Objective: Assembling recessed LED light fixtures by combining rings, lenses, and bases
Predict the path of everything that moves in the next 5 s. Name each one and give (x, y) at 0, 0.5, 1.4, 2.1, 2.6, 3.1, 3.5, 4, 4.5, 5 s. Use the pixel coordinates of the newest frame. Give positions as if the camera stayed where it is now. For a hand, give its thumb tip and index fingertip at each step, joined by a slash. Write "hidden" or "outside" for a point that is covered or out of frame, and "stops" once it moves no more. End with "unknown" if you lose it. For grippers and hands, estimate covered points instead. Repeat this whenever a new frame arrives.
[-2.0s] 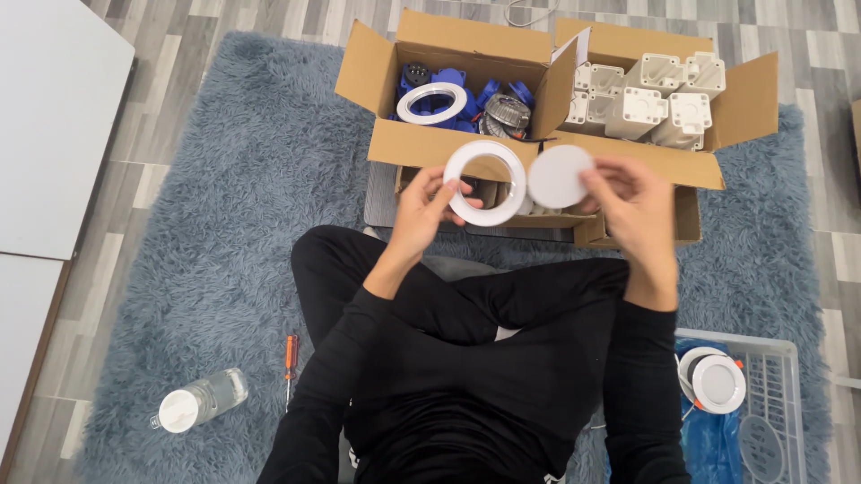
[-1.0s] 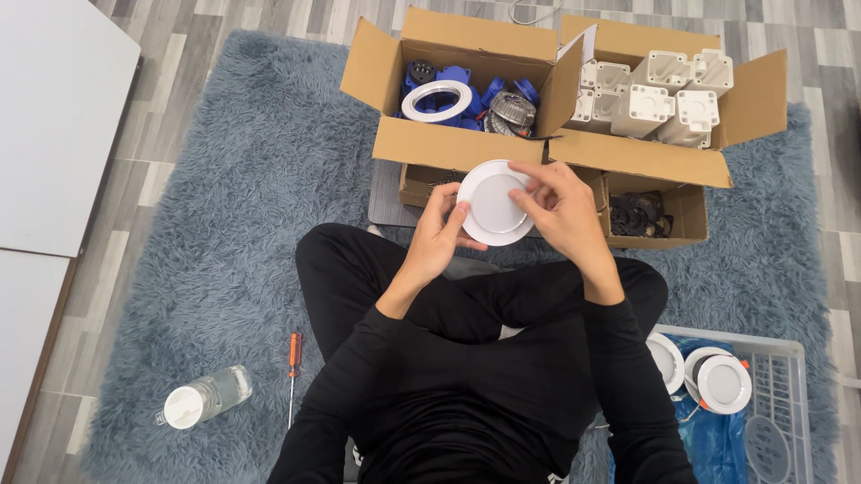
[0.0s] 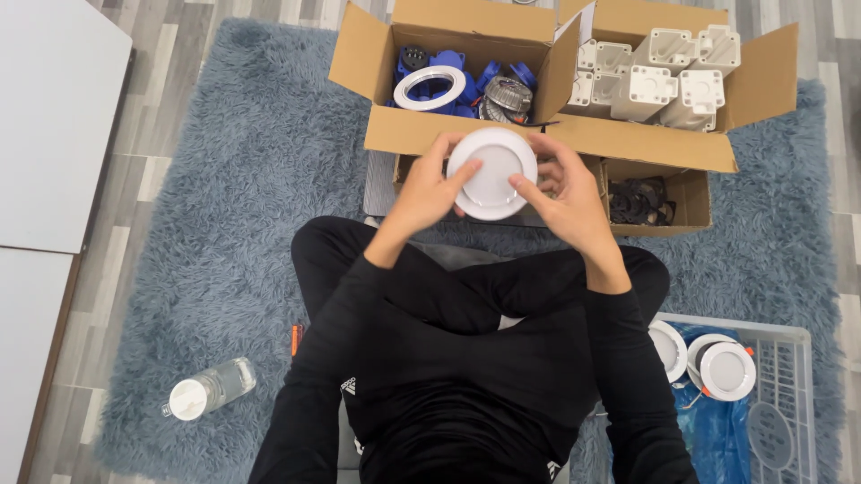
white trim ring: (491, 173) (482, 140) (481, 144) (481, 144) (481, 144) (481, 144) (481, 144) (481, 144) (485, 149) (499, 150)
frosted white lens disc: (491, 175) (482, 140) (487, 141) hidden hidden hidden hidden hidden hidden hidden
grey finned LED base with orange clips: (507, 94) (507, 94) (519, 86) (512, 129) (497, 143) (482, 137) (480, 140) (482, 143) (484, 146) (493, 149)
left hand: (475, 160)/(469, 143) (472, 121)/(456, 99) (521, 92)/(519, 63) (529, 155)/(514, 95) (490, 150)/(478, 116) (475, 142)/(466, 119) (472, 147)/(464, 125) (474, 150)/(469, 123) (475, 164)/(483, 122) (479, 181)/(496, 127)
right hand: (511, 180)/(530, 136) (530, 191)/(538, 163) (515, 221)/(517, 198) (516, 187)/(551, 134) (524, 156)/(528, 122) (500, 142)/(508, 120) (495, 149)/(504, 127) stops

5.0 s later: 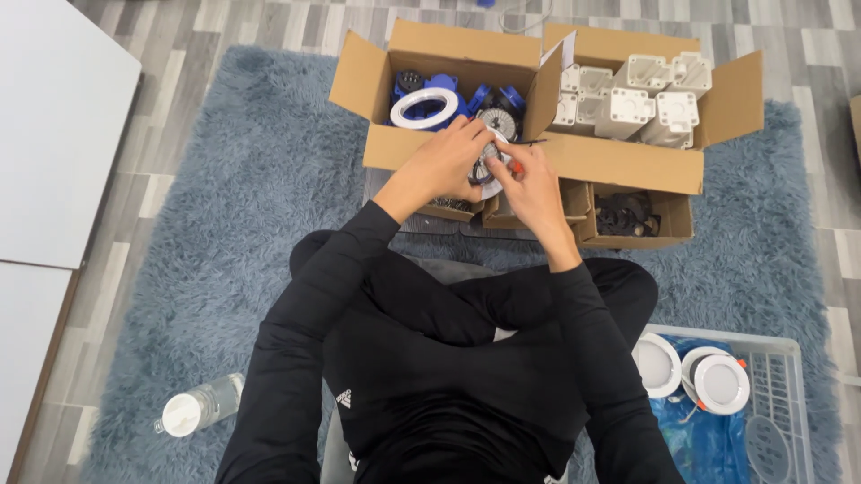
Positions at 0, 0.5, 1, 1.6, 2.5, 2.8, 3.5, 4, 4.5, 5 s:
white trim ring: (492, 161) (501, 225) (490, 267) (496, 274) (503, 309) (578, 344) (666, 365) (658, 366) (653, 358) (653, 358)
frosted white lens disc: hidden hidden hidden hidden (505, 309) (578, 345) (666, 365) (657, 365) (651, 359) (651, 359)
grey finned LED base with orange clips: (487, 160) (477, 222) (476, 268) (485, 278) (488, 314) (570, 339) hidden hidden hidden hidden
left hand: (474, 191)/(489, 139) (484, 263)/(492, 186) (481, 305)/(490, 235) (499, 312)/(494, 240) (498, 345)/(503, 281) (514, 361)/(529, 311) (475, 324)/(479, 301) (474, 323)/(478, 299) (474, 323)/(478, 299) (449, 134)/(451, 116)
right hand: (489, 163)/(496, 144) (465, 291)/(517, 175) (468, 330)/(497, 215) (488, 332)/(501, 230) (527, 309)/(510, 285) (604, 351)/(602, 329) (685, 384)/(691, 378) (678, 382)/(683, 382) (698, 378)/(713, 388) (596, 280)/(608, 272)

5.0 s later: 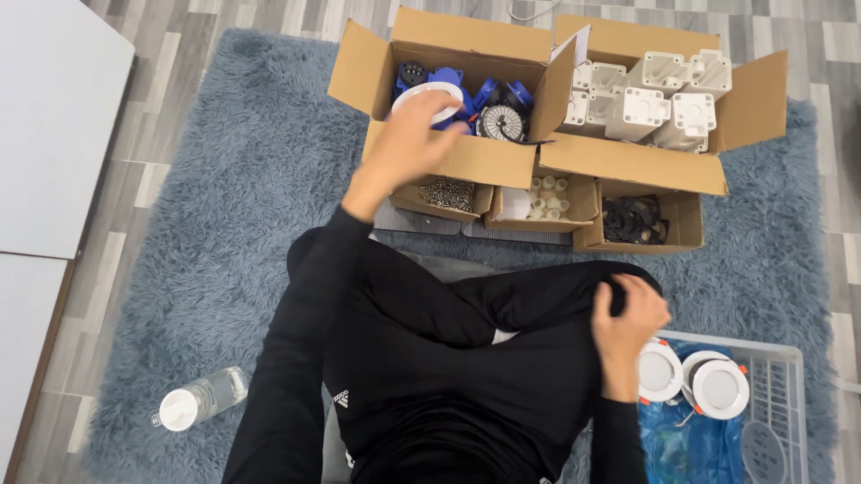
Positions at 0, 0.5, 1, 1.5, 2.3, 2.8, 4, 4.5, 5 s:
white trim ring: (429, 102) (435, 99) (441, 116) (457, 170) (461, 158) (478, 169) stops
frosted white lens disc: (515, 203) (515, 203) (515, 203) (529, 197) (549, 190) (494, 164) (479, 166) stops
left hand: (459, 133)/(461, 114) (446, 119)/(444, 105) (436, 119)/(433, 92) (445, 159)/(432, 136) (461, 191)/(437, 144) (476, 210)/(450, 155) (477, 209)/(453, 156) (479, 198)/(470, 165) (479, 199)/(478, 161)
right hand: (604, 286)/(616, 277) (593, 281)/(598, 280) (574, 232)/(574, 225) (509, 207)/(511, 226) (564, 205)/(562, 195) (514, 168)/(524, 146) (485, 183)/(484, 170) (501, 208)/(498, 196) (599, 290)/(599, 286)

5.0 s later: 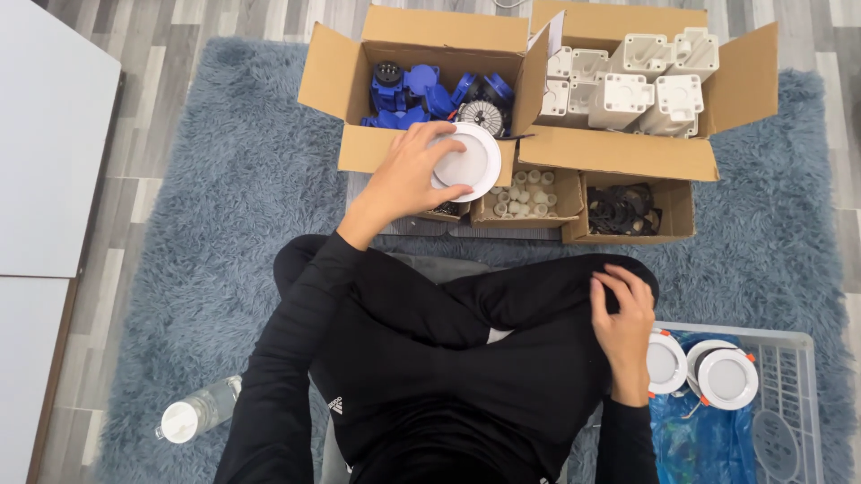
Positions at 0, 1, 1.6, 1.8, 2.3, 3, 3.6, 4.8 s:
grey finned LED base with orange clips: (479, 118) (491, 115) (499, 77) (484, 44) (536, 221) (498, 232) (488, 204) (469, 143)
left hand: (465, 192)/(462, 153) (491, 130)/(478, 109) (508, 60)/(497, 40) (484, 29)/(477, 6) (521, 205)/(528, 176) (483, 229)/(485, 202) (464, 204)/(451, 160) (456, 153)/(451, 126)
right hand: (595, 278)/(594, 275) (590, 286)/(591, 285) (589, 286)/(590, 283) (588, 286)/(589, 283) (565, 279)/(569, 271) (508, 250)/(536, 214) (512, 206)/(524, 168) (493, 148)/(494, 122)

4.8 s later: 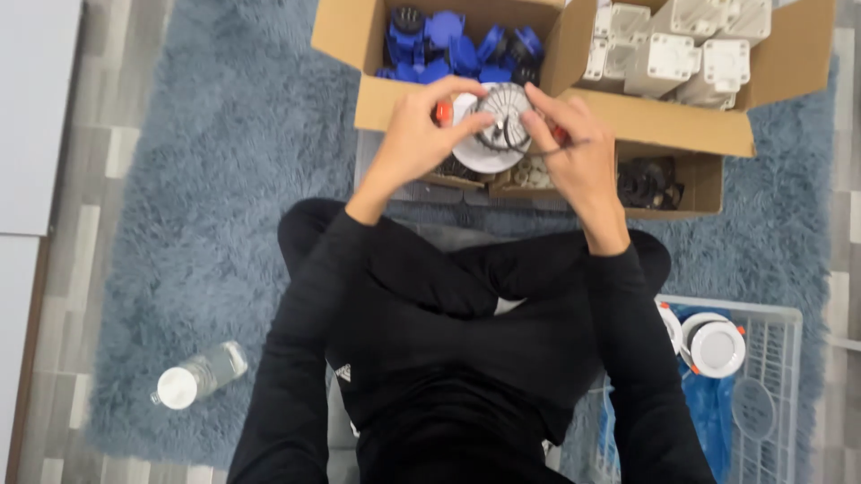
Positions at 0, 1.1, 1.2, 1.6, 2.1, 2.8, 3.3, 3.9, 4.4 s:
white trim ring: (487, 134) (487, 134) (487, 134) (500, 135) (502, 136) (522, 282) (518, 291) (529, 307) (492, 293)
grey finned LED base with orange clips: (503, 117) (493, 128) (493, 130) (500, 138) (510, 138) (497, 270) (496, 282) (506, 298) (476, 281)
left hand: (486, 128)/(481, 98) (483, 133)/(477, 110) (481, 134)/(475, 113) (489, 168)/(512, 111) (507, 164)/(525, 101) (510, 307)/(519, 231) (504, 307)/(509, 239) (519, 331)/(514, 258) (483, 293)/(487, 242)
right hand: (523, 124)/(526, 96) (507, 130)/(511, 106) (508, 129)/(511, 106) (506, 134)/(512, 111) (510, 138)/(529, 109) (483, 323)/(537, 204) (492, 336)/(539, 230) (502, 333)/(526, 234) (524, 299)/(513, 240)

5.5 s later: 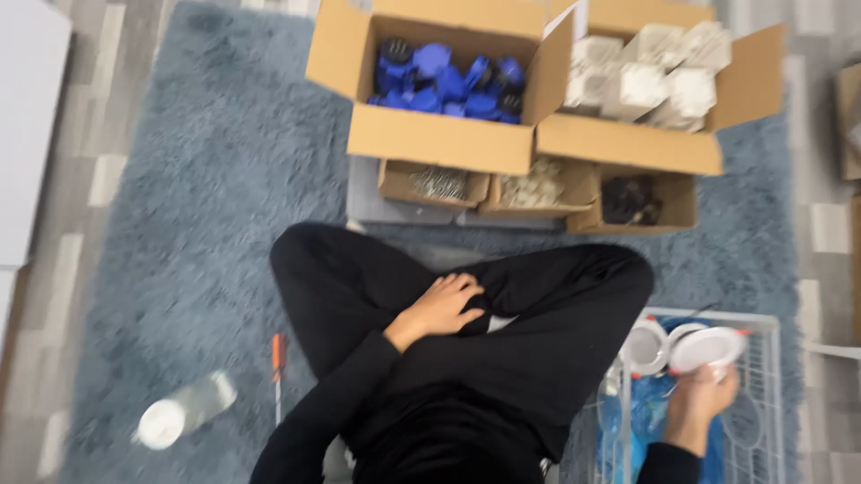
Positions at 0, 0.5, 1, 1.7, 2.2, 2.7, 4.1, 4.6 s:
white trim ring: (706, 350) (666, 355) (653, 346) stops
frosted white lens disc: (706, 351) (666, 355) (656, 346) (656, 346) (656, 346) (656, 346) (656, 346) hidden
blue capped socket: (449, 83) (449, 83) (449, 83) (449, 83) (457, 80) (471, 182) (467, 230) (469, 230)
left hand: (478, 315)/(481, 292) (477, 316)/(481, 296) (474, 316)/(480, 294) (443, 96)/(427, 66) (449, 94)/(448, 62) (467, 171)/(472, 150) (463, 245)/(472, 229) (465, 239)/(471, 242)
right hand: (706, 368)/(728, 353) (677, 372)/(692, 369) (684, 367)/(701, 374) (598, 278)/(633, 259) (595, 279)/(632, 260) (572, 256)/(578, 238) (630, 213)/(629, 205) (605, 198)/(605, 204)

